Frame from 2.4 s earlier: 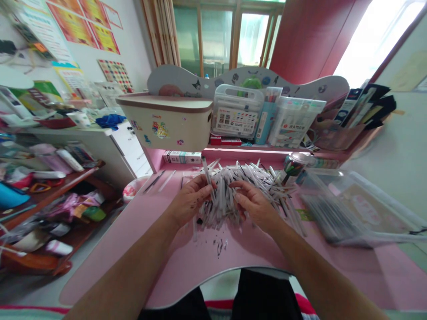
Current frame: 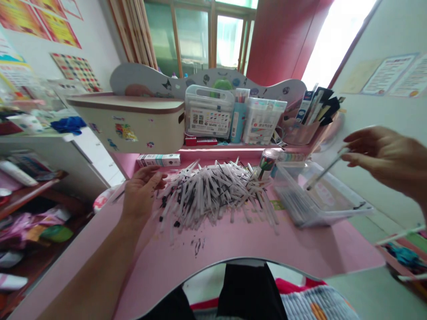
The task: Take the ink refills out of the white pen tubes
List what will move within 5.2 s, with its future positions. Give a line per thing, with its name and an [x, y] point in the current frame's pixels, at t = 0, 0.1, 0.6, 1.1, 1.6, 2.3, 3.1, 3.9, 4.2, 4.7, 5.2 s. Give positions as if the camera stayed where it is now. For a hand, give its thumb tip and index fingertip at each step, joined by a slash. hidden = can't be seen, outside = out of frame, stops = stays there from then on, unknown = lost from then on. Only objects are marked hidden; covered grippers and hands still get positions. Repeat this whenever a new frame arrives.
white pen tube: [326, 170] [318, 180] hidden hidden hidden hidden hidden hidden hidden hidden hidden
thin black ink refill: hidden hidden hidden hidden hidden hidden hidden [154, 182] [184, 171] [216, 207] [222, 210]
left hand: [163, 174]/[160, 168] [161, 173]/[156, 166] [161, 176]/[157, 167] [153, 175]/[151, 169] [157, 190]/[158, 191] [157, 192]/[158, 194] [174, 186]/[175, 187] [154, 190]/[151, 195] [179, 186]/[176, 188] [207, 207]/[208, 207] [200, 199]/[207, 196]
right hand: [338, 153]/[339, 145] [321, 168]/[320, 166] [299, 187]/[292, 184] [289, 160]/[284, 155] [231, 196]/[223, 192] [237, 194]/[231, 189] [224, 200]/[220, 197] [229, 197]/[225, 195] [231, 196]/[226, 192] [226, 203]/[222, 205] [232, 202]/[226, 207]

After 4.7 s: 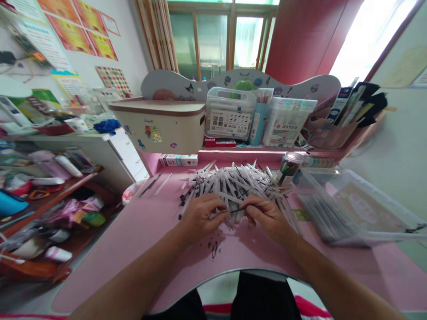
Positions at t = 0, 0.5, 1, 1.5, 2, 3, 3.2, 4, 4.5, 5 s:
white pen tube: [230, 197] [235, 200] [229, 192] [229, 192] [224, 189] [213, 188] [210, 190] [208, 191] [190, 178] [187, 180]
thin black ink refill: [235, 211] [243, 215] [263, 185] [262, 187] [261, 187] [253, 195] [246, 198] [228, 199] hidden hidden
left hand: [226, 210]/[227, 210] [219, 202]/[226, 199] [211, 197]/[215, 194] [212, 198]/[217, 195] [214, 199]/[217, 199] [219, 199]/[218, 196] [219, 196]/[215, 191] [218, 195]/[217, 192] [190, 179]/[193, 177] [190, 180]/[195, 179]
right hand: [246, 208]/[241, 210] [254, 208]/[246, 213] [281, 181]/[274, 184] [277, 182]/[272, 185] [275, 184]/[271, 185] [268, 194]/[260, 194] [264, 196]/[259, 195] [258, 218]/[237, 195] [249, 206]/[245, 199] [243, 219]/[242, 218]

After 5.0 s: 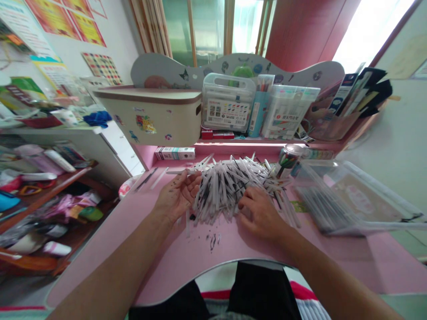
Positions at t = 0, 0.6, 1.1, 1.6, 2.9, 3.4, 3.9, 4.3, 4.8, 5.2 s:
white pen tube: [183, 172] [178, 171] [180, 179] [180, 176] [196, 184] stops
left hand: [186, 174]/[192, 172] [185, 174]/[186, 172] [176, 171]/[176, 171] [175, 171]/[175, 170] [209, 186]/[207, 181] [215, 187]/[210, 184] [213, 185]/[208, 182] [216, 189]/[211, 186] stops
right hand: [241, 211]/[240, 211] [241, 207]/[238, 206] [191, 216]/[193, 214] [188, 214]/[191, 213] [222, 185]/[222, 183] [223, 184]/[222, 188] [223, 189]/[220, 191] [224, 185]/[227, 201] [225, 185]/[223, 193] [224, 187]/[222, 192]

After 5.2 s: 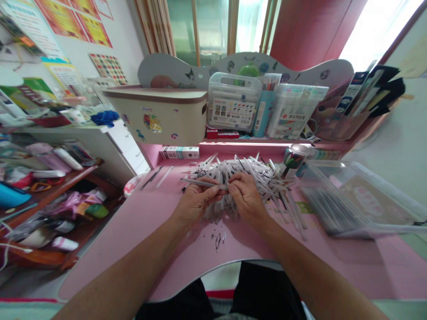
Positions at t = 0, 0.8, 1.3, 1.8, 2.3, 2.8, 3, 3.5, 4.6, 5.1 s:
white pen tube: [204, 183] [201, 183] [193, 175] [180, 163] [193, 167] [194, 167] [194, 165] [214, 176] [181, 169] [186, 164]
left hand: [222, 188]/[217, 184] [221, 188]/[217, 184] [207, 179]/[205, 176] [191, 172]/[192, 173] [200, 172]/[202, 175] [199, 173]/[202, 176] [199, 172]/[203, 176] [214, 186]/[218, 187] [185, 168]/[187, 167] [191, 171]/[192, 167]
right hand: [230, 186]/[227, 191] [230, 188]/[228, 191] [228, 192]/[226, 185] [206, 219]/[201, 219] [193, 217]/[194, 214] [192, 216]/[193, 214] [198, 213]/[197, 215] [239, 176]/[233, 178] [190, 211]/[191, 210] [192, 197]/[191, 194]

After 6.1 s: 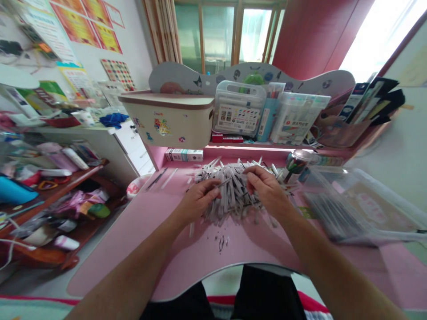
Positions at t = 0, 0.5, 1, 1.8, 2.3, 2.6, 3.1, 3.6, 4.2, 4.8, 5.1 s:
white pen tube: [215, 180] [228, 189] [231, 192] [233, 191] [298, 160] [413, 152] hidden hidden hidden hidden hidden
left hand: [219, 191]/[223, 185] [222, 196]/[229, 192] [223, 199]/[232, 194] [223, 198]/[229, 193] [212, 187]/[212, 171] [206, 179]/[204, 170] [195, 173]/[195, 168] [186, 172]/[186, 169] [190, 187]/[191, 188] [193, 198]/[190, 199] [192, 199]/[189, 201]
right hand: [247, 176]/[242, 177] [243, 184]/[238, 184] [239, 190]/[234, 191] [238, 190]/[235, 190] [320, 161]/[318, 153] outside [339, 190]/[336, 189] [324, 171]/[318, 161] [250, 209]/[238, 202] [247, 210]/[236, 201] [245, 211]/[235, 203]

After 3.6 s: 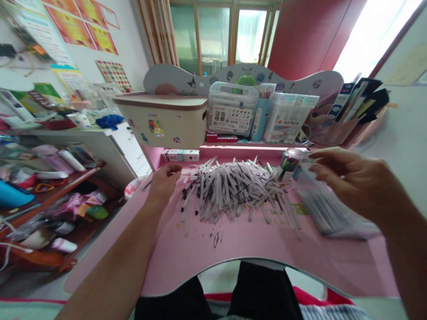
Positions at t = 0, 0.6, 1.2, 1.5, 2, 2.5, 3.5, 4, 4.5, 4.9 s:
white pen tube: hidden hidden hidden hidden hidden hidden [179, 170] [164, 167] [177, 172] [189, 177]
left hand: [181, 172]/[181, 169] [185, 186]/[186, 188] [189, 197]/[186, 198] [187, 198]/[185, 200] [179, 197]/[181, 194] [163, 181]/[161, 182] [183, 179]/[181, 179] [169, 172]/[167, 170] unknown
right hand: [310, 167]/[306, 159] [243, 206]/[231, 199] [240, 207]/[230, 199] [238, 208]/[228, 200] [229, 216]/[218, 212] [183, 234]/[183, 233] [190, 204]/[190, 206] [175, 199]/[175, 199] [186, 187]/[184, 189] [237, 171]/[241, 162]

